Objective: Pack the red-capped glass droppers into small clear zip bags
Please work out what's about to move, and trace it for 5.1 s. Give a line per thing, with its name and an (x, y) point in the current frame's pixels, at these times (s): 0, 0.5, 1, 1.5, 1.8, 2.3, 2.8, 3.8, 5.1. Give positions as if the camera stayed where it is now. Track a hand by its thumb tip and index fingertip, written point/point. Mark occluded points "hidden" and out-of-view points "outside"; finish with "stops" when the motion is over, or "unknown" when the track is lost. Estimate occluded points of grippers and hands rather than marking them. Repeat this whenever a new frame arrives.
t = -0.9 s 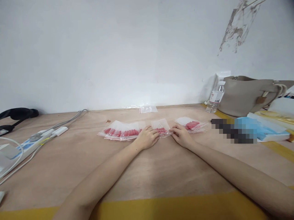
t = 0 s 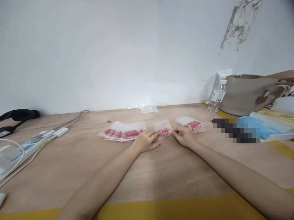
clear zip bag of red-capped droppers: (162, 130) (160, 129) (159, 130) (157, 129) (159, 129) (159, 133) (144, 118) (127, 130) (127, 130)
clear zip bag of red-capped droppers: (191, 123) (191, 123) (191, 123) (191, 123) (191, 123) (191, 123) (189, 124) (161, 132) (161, 130)
left hand: (161, 142)/(159, 136) (155, 136)/(156, 136) (156, 135)/(155, 137) (154, 135)/(154, 137) (154, 135)/(153, 137) (155, 138)/(160, 131) (137, 124)/(145, 117) (157, 140)/(159, 137) (155, 137)/(155, 139)
right hand: (173, 132)/(173, 134) (171, 133)/(171, 135) (164, 135)/(163, 136) (158, 134)/(160, 136) (170, 132)/(170, 134) (172, 136)/(171, 136) (191, 128)/(190, 127) (165, 140)/(163, 130) (173, 133)/(170, 135)

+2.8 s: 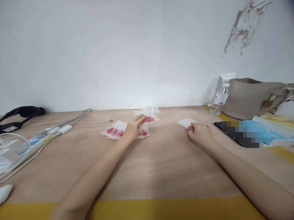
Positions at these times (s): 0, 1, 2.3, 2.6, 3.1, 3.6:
clear zip bag of red-capped droppers: (146, 119) (129, 130) stops
clear zip bag of red-capped droppers: (190, 126) (162, 132) stops
left hand: (138, 124)/(146, 117) (158, 141)/(159, 138) (156, 137)/(156, 139) stops
right hand: (192, 130)/(191, 129) (166, 141)/(164, 130) (174, 134)/(171, 136) (169, 136)/(167, 135) (161, 136)/(161, 138) (174, 134)/(173, 136)

